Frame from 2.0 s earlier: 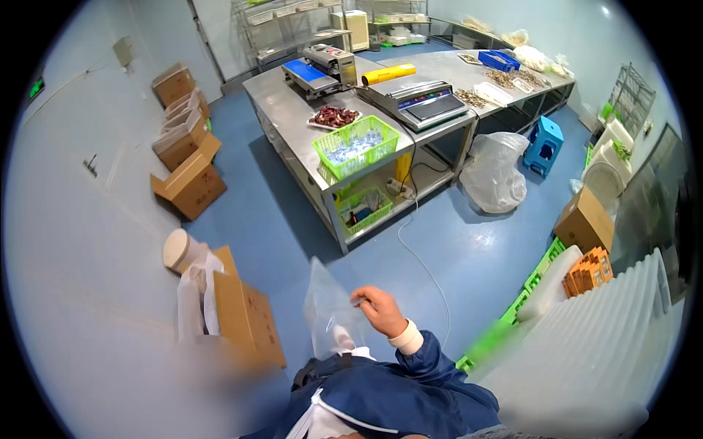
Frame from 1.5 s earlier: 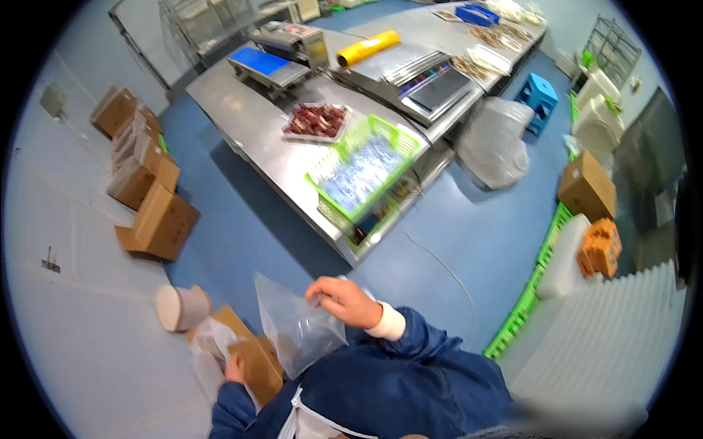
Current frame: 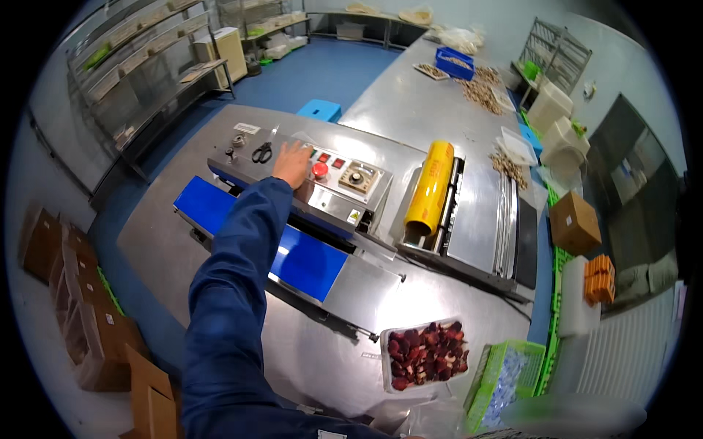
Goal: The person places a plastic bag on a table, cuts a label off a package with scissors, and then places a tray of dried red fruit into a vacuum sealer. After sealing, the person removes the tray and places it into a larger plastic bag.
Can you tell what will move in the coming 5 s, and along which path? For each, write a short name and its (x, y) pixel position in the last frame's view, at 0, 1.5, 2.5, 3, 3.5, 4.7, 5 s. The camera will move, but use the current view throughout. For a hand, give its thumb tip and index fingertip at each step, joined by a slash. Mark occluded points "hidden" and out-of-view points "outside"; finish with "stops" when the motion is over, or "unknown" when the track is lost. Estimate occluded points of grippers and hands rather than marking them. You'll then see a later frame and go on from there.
clear empty plastic bag: (423, 419) outside (199, 427) (143, 335) (166, 268) (157, 252) (157, 252)
printed package of sachets: hidden hidden hidden (154, 176) (210, 150) (133, 221) (150, 267)
black-handled scissors: (264, 149) (264, 149) (264, 149) (264, 149) (264, 149) (264, 149) (289, 150)
left hand: (305, 163)/(310, 149) outside outside (131, 346)/(138, 345) (151, 272)/(150, 272) (144, 231)/(156, 229) (165, 270)/(175, 273)
right hand: outside/(452, 438) outside (216, 388)/(217, 387) (161, 267)/(160, 263) (220, 174)/(228, 161) (183, 188)/(182, 175) (284, 153)/(290, 146)

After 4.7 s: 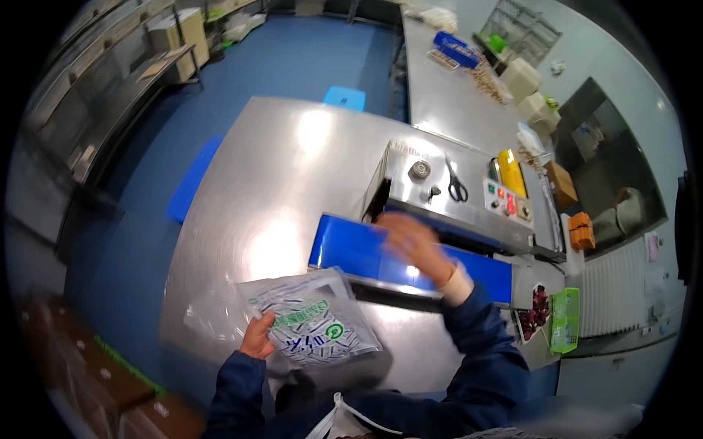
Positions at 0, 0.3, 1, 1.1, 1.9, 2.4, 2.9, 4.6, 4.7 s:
printed package of sachets: (311, 319) (343, 361) (357, 365) (353, 365) (341, 362) (350, 361) (347, 362) (370, 378) (370, 378)
black-handled scissors: (455, 183) (450, 175) (460, 177) (458, 181) (412, 395) (389, 390) (385, 385) (401, 329) (404, 331)
left hand: (271, 310)/(282, 297) (314, 344)/(320, 339) (357, 347)/(355, 336) (373, 374)/(373, 368) (365, 376)/(373, 378) (364, 376)/(368, 381) (363, 378)/(367, 382) (371, 406)/(372, 411) (370, 406)/(372, 411)
right hand: (388, 242)/(381, 224) (448, 179)/(450, 170) (462, 185)/(463, 177) (463, 188)/(466, 180) (418, 407)/(408, 400) (389, 403)/(389, 392) (386, 395)/(387, 387) (407, 337)/(411, 321) (412, 339)/(416, 321)

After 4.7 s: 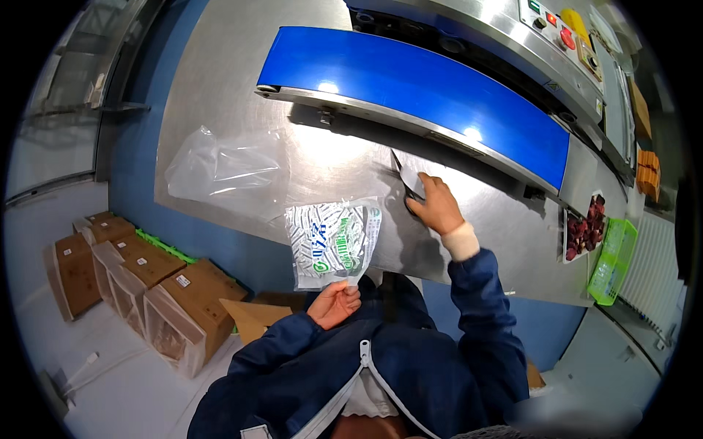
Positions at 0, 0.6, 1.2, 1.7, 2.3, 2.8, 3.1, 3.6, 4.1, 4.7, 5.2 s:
printed package of sachets: (332, 241) (336, 246) (341, 240) (353, 242) (357, 231) (351, 228) (344, 236) (346, 247) (354, 234) (362, 215) (366, 224)
black-handled scissors: (406, 187) (433, 186) stops
cut-off plastic strip: (412, 180) (448, 194) stops
small white printed sachet: hidden hidden (404, 230) (497, 230) stops
left hand: (346, 282)/(347, 289) (357, 283)/(360, 290) (366, 275)/(371, 284) (357, 201)/(354, 188) (301, 233)/(299, 235) (309, 195)/(310, 198) (311, 191)/(313, 194) (320, 228)/(329, 207) (312, 207)/(317, 198) (310, 194)/(317, 185) (319, 205)/(321, 205)
right hand: (414, 199)/(423, 174) (377, 234)/(371, 227) (418, 234)/(419, 222) (385, 275)/(383, 269) (417, 261)/(416, 249) (394, 230)/(395, 214) (373, 235)/(374, 223) (374, 232)/(374, 222) (395, 255)/(394, 239) (407, 254)/(404, 240) (404, 265)/(405, 247)

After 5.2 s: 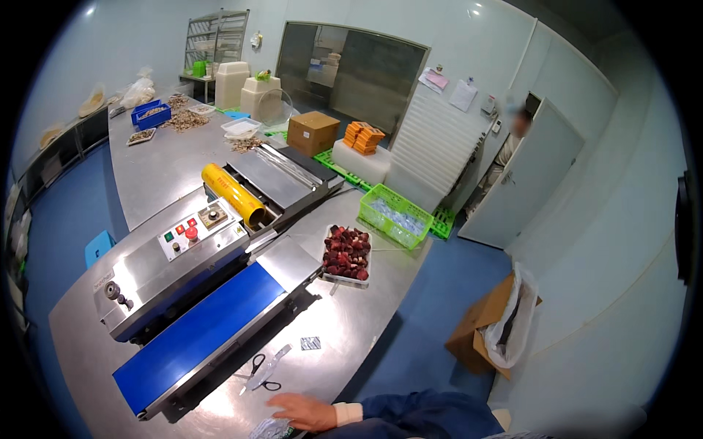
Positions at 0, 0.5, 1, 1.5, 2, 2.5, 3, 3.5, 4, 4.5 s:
printed package of sachets: (270, 429) outside (271, 434) (260, 429) (286, 428) (294, 431) outside outside outside outside
cut-off plastic strip: (267, 368) (267, 368) (267, 368) (267, 368) (267, 368) (267, 368) (267, 368) (264, 373) (306, 336) (292, 390)
small white printed sachet: (311, 344) (311, 344) (311, 344) (311, 344) (311, 344) (311, 344) (311, 344) (311, 344) (314, 346) (295, 402)
left hand: outside outside/(230, 435) outside/(256, 436) outside/(241, 436) (259, 438)/(255, 429) outside/(280, 438) outside outside outside (296, 392)/(296, 385)
right hand: (290, 423)/(275, 418) outside/(261, 436) (292, 431)/(273, 420) (281, 422)/(274, 415) (298, 417)/(287, 412) (314, 407)/(311, 412) (305, 380)/(301, 380) (280, 368)/(274, 362) (322, 343)/(318, 332) (305, 400)/(297, 392)

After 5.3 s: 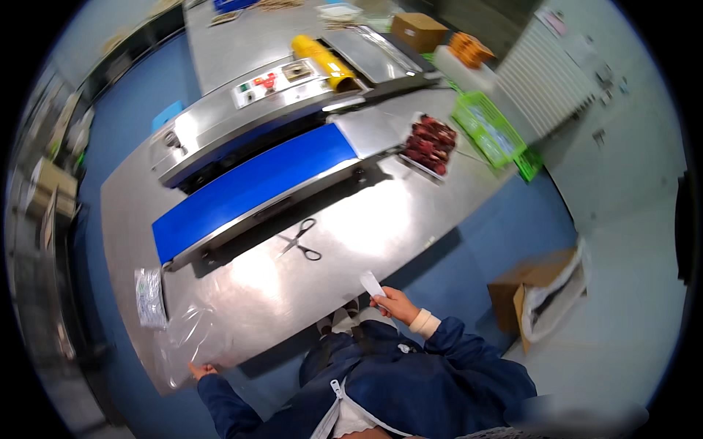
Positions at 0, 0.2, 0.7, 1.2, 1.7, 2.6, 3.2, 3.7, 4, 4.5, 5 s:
clear empty plastic bag: (193, 340) (187, 328) (232, 309) (478, 214) (523, 291) (552, 340) (562, 257) (404, 222) (368, 243) (416, 197) (416, 197)
cut-off plastic strip: (373, 286) (407, 302) (471, 335) (478, 383) (447, 396) hidden hidden hidden hidden hidden hidden
small white printed sachet: hidden hidden hidden hidden hidden (562, 330) (561, 258) (402, 252) (423, 230) (450, 200) (470, 178)
tiny blue and clear sachet: hidden hidden hidden hidden hidden hidden hidden hidden hidden (483, 145) (477, 179)
left hand: (184, 360)/(195, 362) (177, 351)/(184, 355) (206, 305)/(211, 307) (477, 227)/(475, 230) (521, 292)/(521, 290) (543, 336)/(541, 335) (536, 270)/(535, 266) (374, 258)/(366, 254) (334, 281)/(332, 284) (451, 203)/(443, 210) (406, 199)/(399, 201)
right hand: (376, 296)/(373, 300) (404, 315)/(400, 317) (464, 337)/(458, 336) (479, 382)/(477, 380) (449, 398)/(446, 396) (470, 404)/(468, 400) (541, 285)/(537, 277) (515, 161)/(511, 159) (473, 152)/(473, 146) (489, 144)/(487, 143) (499, 163)/(493, 160)

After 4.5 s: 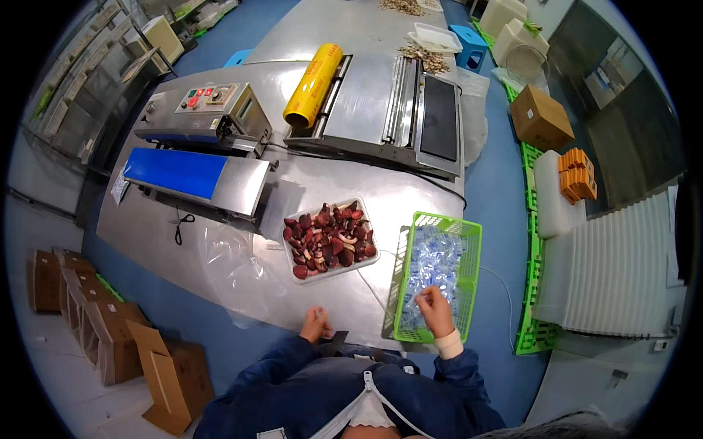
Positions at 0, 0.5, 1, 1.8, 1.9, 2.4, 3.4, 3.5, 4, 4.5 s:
small white printed sachet: (289, 307) (347, 309) stops
tiny blue and clear sachet: (421, 292) (361, 318) stops
white tray of dried red pieces: (330, 238) (328, 239) (325, 244) (356, 213) (376, 201) (374, 114) (342, 117) (344, 118) (350, 110) (350, 110)
left hand: (322, 310)/(321, 308) (287, 268)/(289, 264) (281, 269)/(280, 268) (305, 277)/(308, 266) (325, 264)/(327, 253) (356, 167)/(354, 162) (346, 155)/(343, 155) (348, 158)/(347, 159) (374, 142)/(367, 141) (389, 135)/(386, 132)
right hand: (416, 298)/(421, 295) (396, 328)/(399, 319) (428, 358)/(431, 352) (532, 356)/(532, 353) (537, 344)/(537, 340) (553, 255)/(551, 252) (466, 94)/(463, 95) (450, 85)/(447, 85) (397, 77)/(393, 75) (393, 80)/(391, 78)

